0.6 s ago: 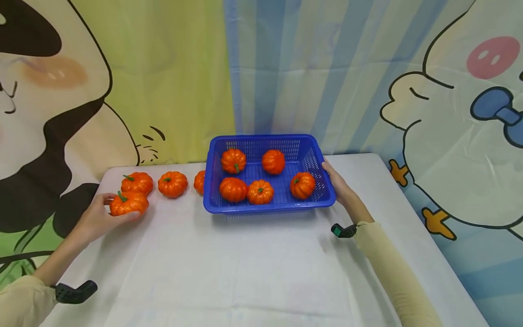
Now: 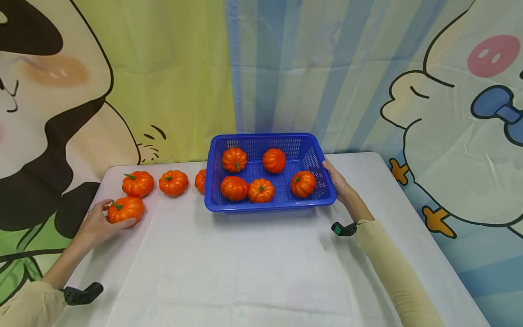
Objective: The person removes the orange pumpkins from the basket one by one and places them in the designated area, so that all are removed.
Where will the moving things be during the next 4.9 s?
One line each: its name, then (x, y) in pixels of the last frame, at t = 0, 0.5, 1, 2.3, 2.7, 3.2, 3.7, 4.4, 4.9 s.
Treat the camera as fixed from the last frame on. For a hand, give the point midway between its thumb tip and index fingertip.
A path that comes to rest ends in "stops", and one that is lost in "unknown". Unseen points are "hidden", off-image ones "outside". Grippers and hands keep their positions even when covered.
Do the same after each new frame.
orange toy pumpkin: (234, 188) (234, 188) (234, 188) (234, 188) (238, 189) (239, 186) (194, 167) (150, 191) (154, 195)
left hand: (114, 209) (123, 198) (161, 214) (237, 184) (245, 185) (245, 184) (195, 159) (151, 183) (155, 189)

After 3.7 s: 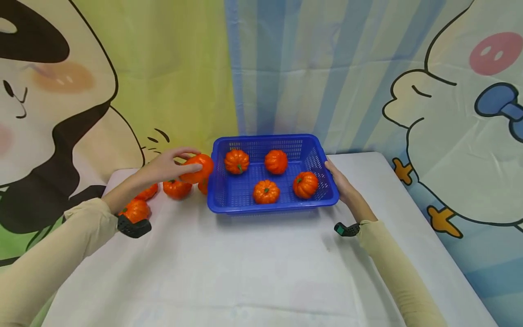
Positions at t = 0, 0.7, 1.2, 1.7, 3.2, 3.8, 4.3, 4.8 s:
orange toy pumpkin: (197, 169) (154, 193) (157, 197) (162, 204) (163, 208) (166, 212) (171, 212) (171, 213)
left hand: (197, 161) (155, 185) (159, 190) (161, 197) (162, 202) (163, 210) (169, 214) (168, 208)

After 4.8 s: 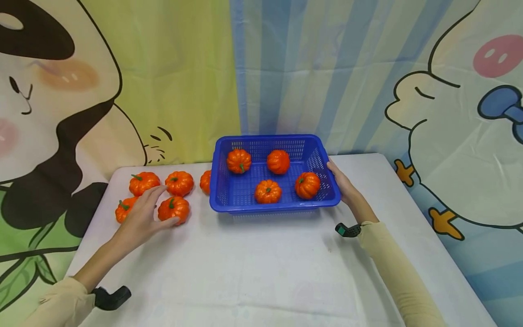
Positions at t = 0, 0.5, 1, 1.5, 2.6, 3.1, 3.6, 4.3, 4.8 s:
orange toy pumpkin: (278, 162) (278, 162) (278, 162) (278, 162) (280, 163) (283, 157) (247, 161) (181, 191) (176, 206)
left hand: (171, 206) (207, 228) (233, 230) (269, 179) (282, 162) (283, 157) (247, 161) (178, 189) (169, 205)

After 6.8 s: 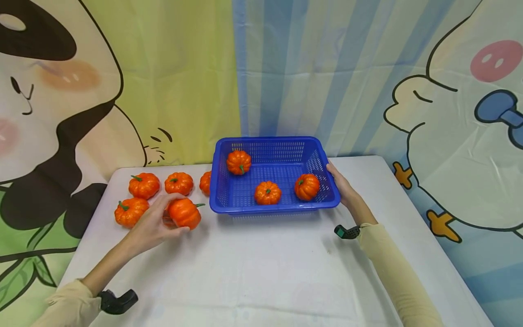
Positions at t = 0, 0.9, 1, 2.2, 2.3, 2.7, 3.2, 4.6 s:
orange toy pumpkin: (184, 214) (189, 213) (192, 215) (207, 214) stops
left hand: (182, 214) (184, 219) (187, 221) (205, 214) (205, 213) (198, 209) (217, 226) (245, 161)

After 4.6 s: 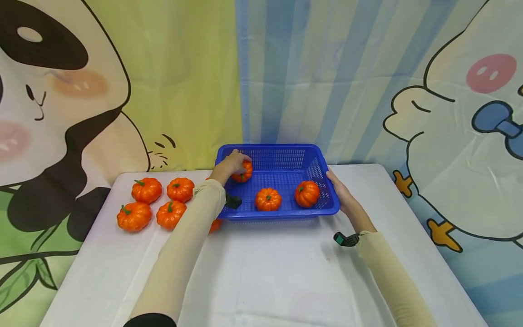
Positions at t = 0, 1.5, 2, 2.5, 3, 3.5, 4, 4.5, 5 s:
orange toy pumpkin: (241, 169) (184, 194) (147, 227) (132, 233) (123, 240) (117, 249) stops
left hand: (246, 167) (188, 191) (146, 222) (124, 225) (120, 236) (111, 247) (106, 244) (125, 240) (157, 247)

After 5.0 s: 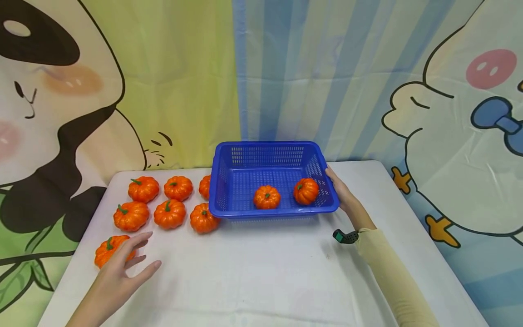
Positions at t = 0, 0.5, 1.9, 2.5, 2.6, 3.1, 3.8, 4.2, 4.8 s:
orange toy pumpkin: (267, 197) (267, 197) (267, 197) (267, 198) (267, 198) (268, 197) (251, 181) (204, 196) (163, 241)
left hand: (154, 247) (182, 251) (267, 189) (269, 193) (268, 194) (270, 194) (250, 177) (198, 191) (159, 236)

